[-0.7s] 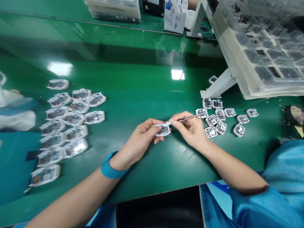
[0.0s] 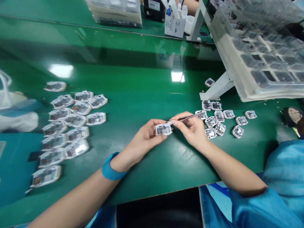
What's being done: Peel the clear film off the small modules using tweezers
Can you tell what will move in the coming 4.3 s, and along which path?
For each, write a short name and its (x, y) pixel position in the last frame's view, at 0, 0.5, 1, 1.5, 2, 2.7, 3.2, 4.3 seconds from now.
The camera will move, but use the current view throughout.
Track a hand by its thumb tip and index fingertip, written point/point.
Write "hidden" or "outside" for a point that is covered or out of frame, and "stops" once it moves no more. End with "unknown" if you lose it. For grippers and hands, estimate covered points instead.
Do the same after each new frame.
metal tweezers: (185, 118) (184, 116) (165, 130) hidden hidden (187, 118) (188, 120) (185, 121)
small white module: (164, 129) (157, 123) (155, 98) (147, 75) stops
small white module: (209, 82) (209, 82) (209, 82) (209, 82) (195, 79) (166, 130) (164, 130) (161, 131)
left hand: (169, 135)/(166, 125) (166, 127)/(161, 119) (166, 101)/(163, 94) (200, 87)/(195, 80) (194, 86)/(190, 79) (171, 137)/(167, 125) (170, 138)/(167, 127) (163, 128)/(165, 125)
right hand: (172, 121)/(172, 120) (173, 120)/(173, 121) (164, 131)/(164, 131) (160, 135)/(161, 133) (163, 134)/(161, 134) (173, 120)/(175, 120) (172, 122)/(173, 122) (170, 124)/(172, 124)

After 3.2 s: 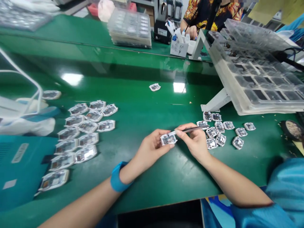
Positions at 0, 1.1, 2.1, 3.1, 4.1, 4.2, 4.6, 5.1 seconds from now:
left hand: (174, 146)/(171, 135) (167, 136)/(169, 134) (170, 136)/(169, 134) (171, 141)/(170, 135) (169, 134)/(169, 133) (169, 134)/(169, 134) (171, 135)/(168, 133) (167, 135)/(170, 136)
right hand: (176, 131)/(177, 131) (174, 133)/(176, 132) (174, 136)/(176, 135) (175, 131)/(178, 131) (173, 136)/(174, 137) (173, 137)/(174, 137) (177, 131)/(179, 131) (172, 136)/(174, 135)

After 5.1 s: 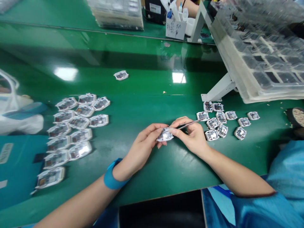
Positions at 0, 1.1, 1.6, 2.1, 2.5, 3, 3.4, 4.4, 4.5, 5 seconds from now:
metal tweezers: (185, 125) (186, 122) (186, 122) (192, 119) (191, 122) (186, 124) (193, 137) (187, 126) (186, 124) (188, 128)
right hand: (169, 130)/(171, 128) (171, 126)/(174, 125) (171, 127)/(174, 126) (175, 122)/(177, 122) (174, 125)/(176, 123) (171, 126)/(174, 126) (169, 137)/(170, 138) (170, 131)/(171, 130) (170, 130)/(172, 129) (170, 131)/(171, 132)

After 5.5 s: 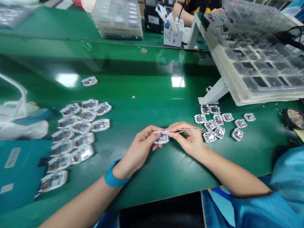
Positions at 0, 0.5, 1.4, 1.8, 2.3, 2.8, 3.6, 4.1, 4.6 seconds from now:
metal tweezers: (184, 130) (183, 148) (195, 131) (200, 123) (188, 124) (190, 123) (188, 126) (186, 127) (188, 122)
small white module: (161, 137) (156, 128) (148, 90) stops
small white module: (200, 118) (200, 118) (200, 117) (175, 131) (165, 135) (164, 133) (163, 136) stops
left hand: (164, 132)/(164, 133) (168, 136)/(161, 125) (200, 123)/(197, 115) (177, 138)/(173, 126) (170, 142)/(168, 131) (167, 135)/(166, 128) (163, 132)/(163, 131) (165, 131)/(163, 130) (167, 135)/(162, 131)
right hand: (168, 133)/(168, 133) (167, 144)/(165, 144) (166, 149)/(159, 152) (179, 125)/(179, 125) (172, 129)/(174, 128) (171, 128)/(173, 127) (170, 131)/(172, 129) (170, 132)/(172, 130) (171, 128)/(173, 126)

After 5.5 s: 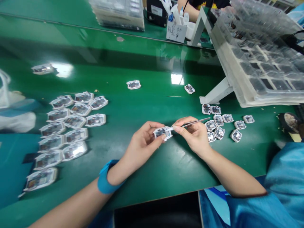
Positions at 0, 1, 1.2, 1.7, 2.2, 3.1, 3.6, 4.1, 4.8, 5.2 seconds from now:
metal tweezers: (192, 123) (191, 125) (189, 128) (188, 126) (189, 122) (191, 123) (189, 129) (192, 126) stops
left hand: (168, 136)/(164, 129) (167, 131)/(166, 127) (166, 129)/(165, 128) (164, 129)/(168, 130) (165, 133)/(168, 130) (166, 135)/(170, 129) (165, 134)/(169, 131) (166, 136)/(169, 130) (161, 128)/(167, 128) (164, 129)/(165, 133)
right hand: (173, 128)/(176, 126) (171, 129)/(174, 128) (170, 131)/(171, 131) (168, 131)/(170, 131) (171, 126)/(173, 127) (172, 129)/(174, 129) (169, 134)/(172, 135) (171, 132)/(173, 133) (173, 127)/(175, 123) (171, 129)/(174, 128)

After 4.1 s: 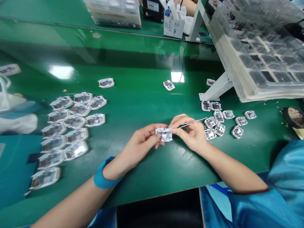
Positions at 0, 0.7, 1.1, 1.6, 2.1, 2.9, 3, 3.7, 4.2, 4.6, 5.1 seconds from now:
metal tweezers: (190, 123) (192, 120) (190, 122) (190, 133) (189, 125) stops
left hand: (165, 134)/(168, 128) (159, 126)/(165, 126) (162, 126)/(164, 131) (160, 126)/(162, 132) (161, 127)/(163, 132) (164, 128)/(163, 134) (163, 128)/(165, 131) (164, 133)/(166, 131) (166, 134)/(166, 131) (166, 134)/(165, 130) (165, 132)/(165, 129)
right hand: (169, 130)/(172, 131) (171, 125)/(174, 121) (170, 127)/(172, 125) (168, 136)/(169, 136) (170, 130)/(171, 128) (168, 130)/(169, 131) (168, 130)/(169, 130) (169, 130)/(170, 129) (169, 130)/(170, 130) (168, 132)/(169, 132) (170, 130)/(170, 129)

